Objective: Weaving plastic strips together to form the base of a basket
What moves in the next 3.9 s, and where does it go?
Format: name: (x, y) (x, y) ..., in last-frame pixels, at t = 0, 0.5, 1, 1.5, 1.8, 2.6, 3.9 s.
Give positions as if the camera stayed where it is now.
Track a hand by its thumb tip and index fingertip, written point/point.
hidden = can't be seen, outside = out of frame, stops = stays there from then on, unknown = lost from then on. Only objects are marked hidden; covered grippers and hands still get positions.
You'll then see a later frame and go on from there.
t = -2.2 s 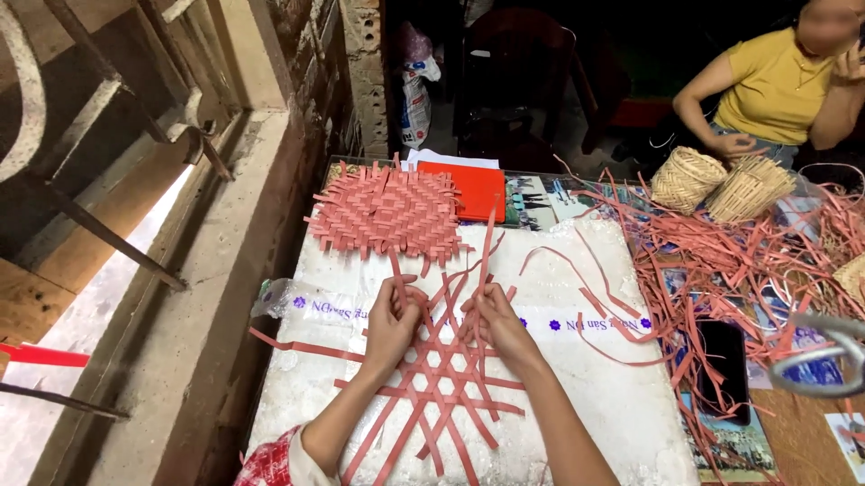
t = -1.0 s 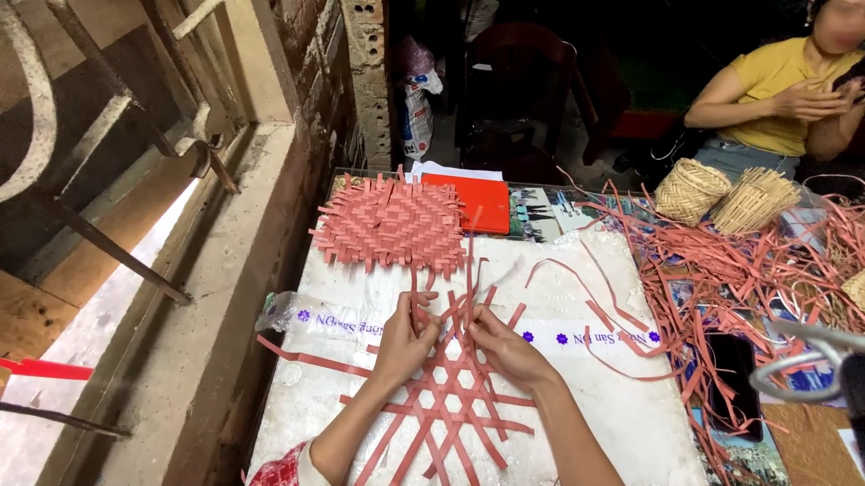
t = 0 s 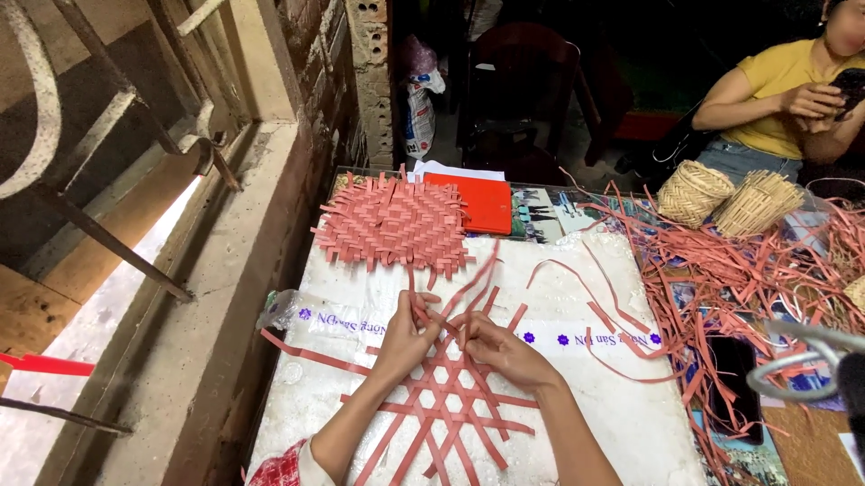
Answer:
single pink plastic strip: (468, 319) (489, 308) (548, 305) (547, 311) (517, 315) (463, 334) (455, 337)
left hand: (438, 325)/(427, 309) (448, 325)/(450, 302) (453, 331)/(453, 296) (457, 334)/(462, 321) (452, 338)/(462, 339) (475, 356)/(468, 340) (419, 303)/(403, 281)
right hand: (465, 342)/(466, 351) (487, 315)/(481, 319) (549, 310)/(542, 312) (544, 319)/(535, 318) (520, 316)/(509, 317) (485, 326)/(474, 327) (533, 332)/(546, 300)

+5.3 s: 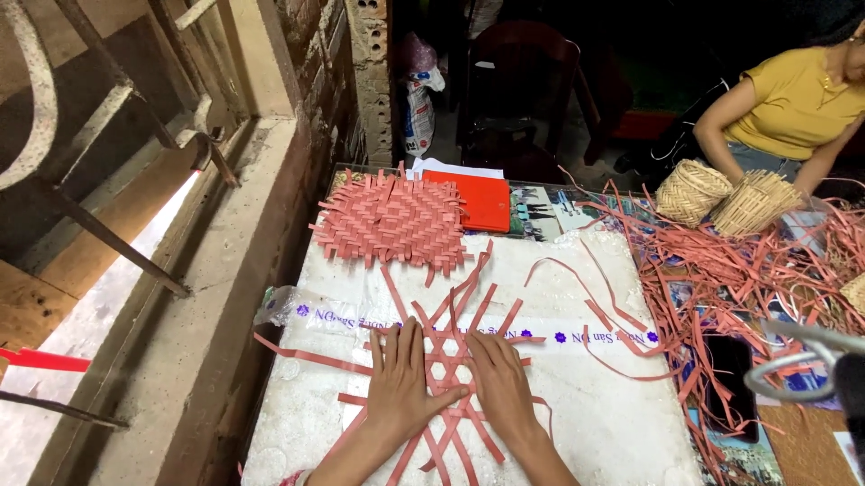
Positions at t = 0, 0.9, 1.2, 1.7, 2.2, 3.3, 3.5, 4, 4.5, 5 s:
left hand: (469, 391)/(418, 324) (470, 386)/(427, 318) (469, 386)/(441, 325) (468, 385)/(435, 327) (466, 387)/(457, 353) (462, 393)/(438, 335) (461, 402)/(440, 336) (456, 396)/(435, 340) stops
right hand: (466, 361)/(466, 335) (466, 361)/(470, 331) (467, 359)/(466, 331) (473, 357)/(462, 334) (469, 353)/(465, 331) (463, 368)/(454, 353) (461, 374)/(454, 362) (459, 372)/(457, 365) (460, 370)/(445, 342) (454, 361)/(445, 341)

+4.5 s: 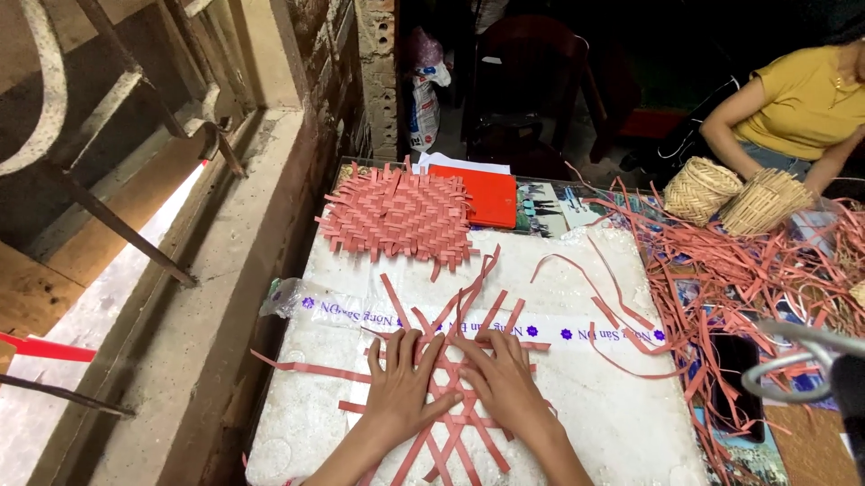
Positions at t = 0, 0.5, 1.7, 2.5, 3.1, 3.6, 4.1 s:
left hand: (461, 392)/(438, 334) (461, 391)/(438, 330) (462, 392)/(444, 335) (462, 394)/(441, 337) (462, 393)/(440, 338) (421, 359)/(419, 316) (383, 385)/(403, 328)
right hand: (465, 365)/(451, 337) (459, 356)/(450, 336) (486, 378)/(466, 353) (484, 376)/(467, 361) (481, 372)/(474, 346) (480, 375)/(477, 347) (472, 366)/(474, 356)

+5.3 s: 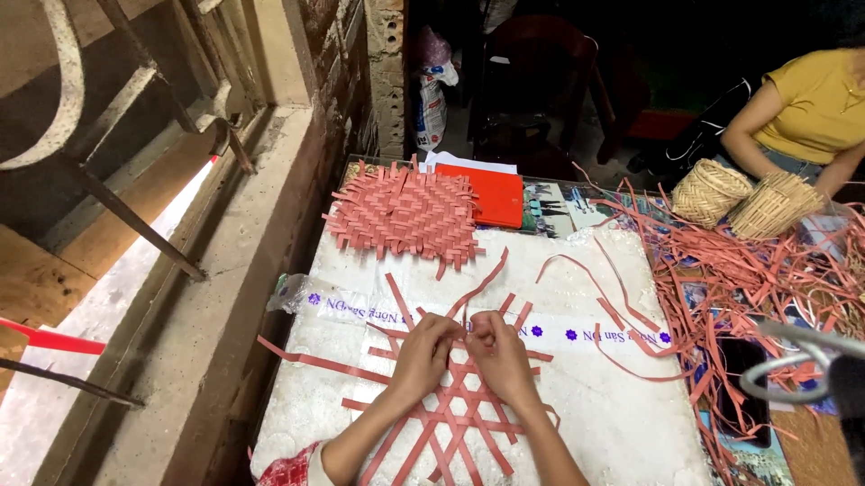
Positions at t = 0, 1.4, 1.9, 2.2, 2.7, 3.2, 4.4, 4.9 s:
left hand: (445, 339)/(461, 334) (464, 394)/(438, 361) (457, 400)/(440, 359) (429, 388)/(441, 356) (405, 327)/(421, 319) (442, 322)/(454, 307) (439, 275)/(448, 255) (417, 240)/(430, 225)
right hand: (467, 337)/(469, 327) (462, 327)/(469, 342) (459, 328)/(475, 333) (453, 335)/(469, 347) (437, 332)/(439, 329) (451, 339)/(450, 334) (343, 419)/(319, 415) unknown

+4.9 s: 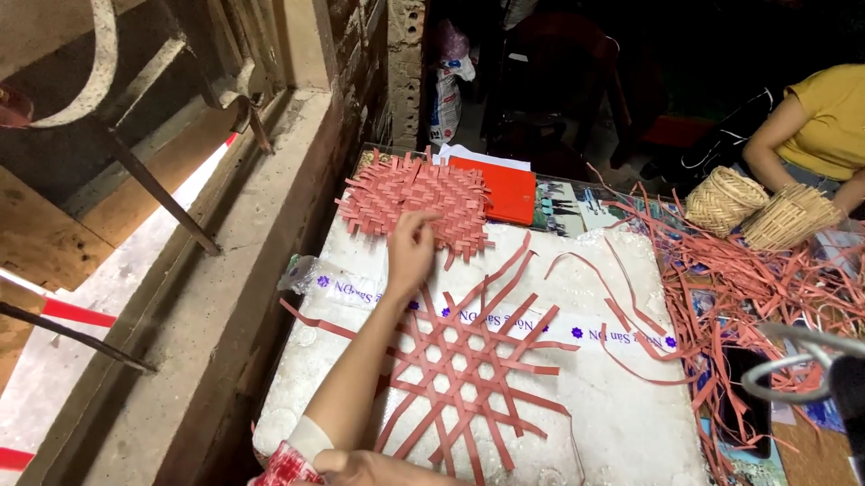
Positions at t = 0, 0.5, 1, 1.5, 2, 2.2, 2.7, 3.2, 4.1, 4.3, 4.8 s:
pink hexagonal woven lattice base: (462, 367) (462, 367) (441, 385) (448, 378) stops
single pink plastic strip: (481, 331) (481, 331) (458, 346) (461, 339) stops
left hand: (428, 229)/(443, 215) (459, 247)/(473, 238) (427, 333)/(428, 331) (447, 370)/(440, 313) (442, 360)/(441, 313) (447, 353)/(449, 330) (445, 357)/(455, 334) (452, 362)/(455, 327) (471, 316)/(462, 310) (457, 318)/(452, 319) (455, 323)/(448, 318)

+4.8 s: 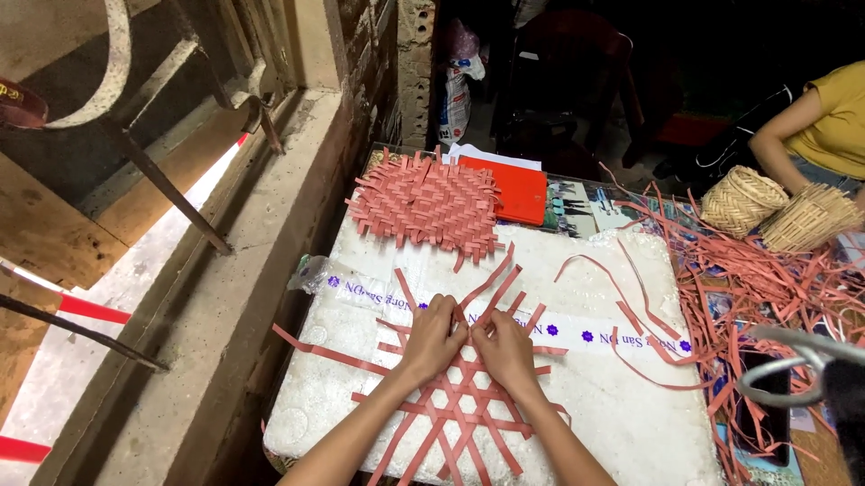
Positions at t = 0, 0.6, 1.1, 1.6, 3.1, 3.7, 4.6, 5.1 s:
pink hexagonal woven lattice base: (461, 383) (459, 379) (459, 382) (458, 384) (456, 378) (457, 377) (459, 376) (455, 341)
single pink plastic strip: (472, 342) (474, 340) (472, 343) (469, 345) (469, 344) (471, 342) (476, 338) (468, 311)
left hand: (464, 326)/(458, 321) (429, 352)/(436, 317) (463, 384)/(456, 329) (453, 373)/(457, 336) (412, 349)/(407, 342) (394, 360)/(421, 334) (432, 325)/(443, 312) (421, 287)/(412, 288)
right hand: (476, 331)/(478, 334) (489, 357)/(489, 339) (488, 367)/(485, 342) (484, 368)/(483, 345) (486, 369)/(483, 345) (515, 372)/(515, 346) (514, 401)/(517, 389) (519, 347)/(522, 333)

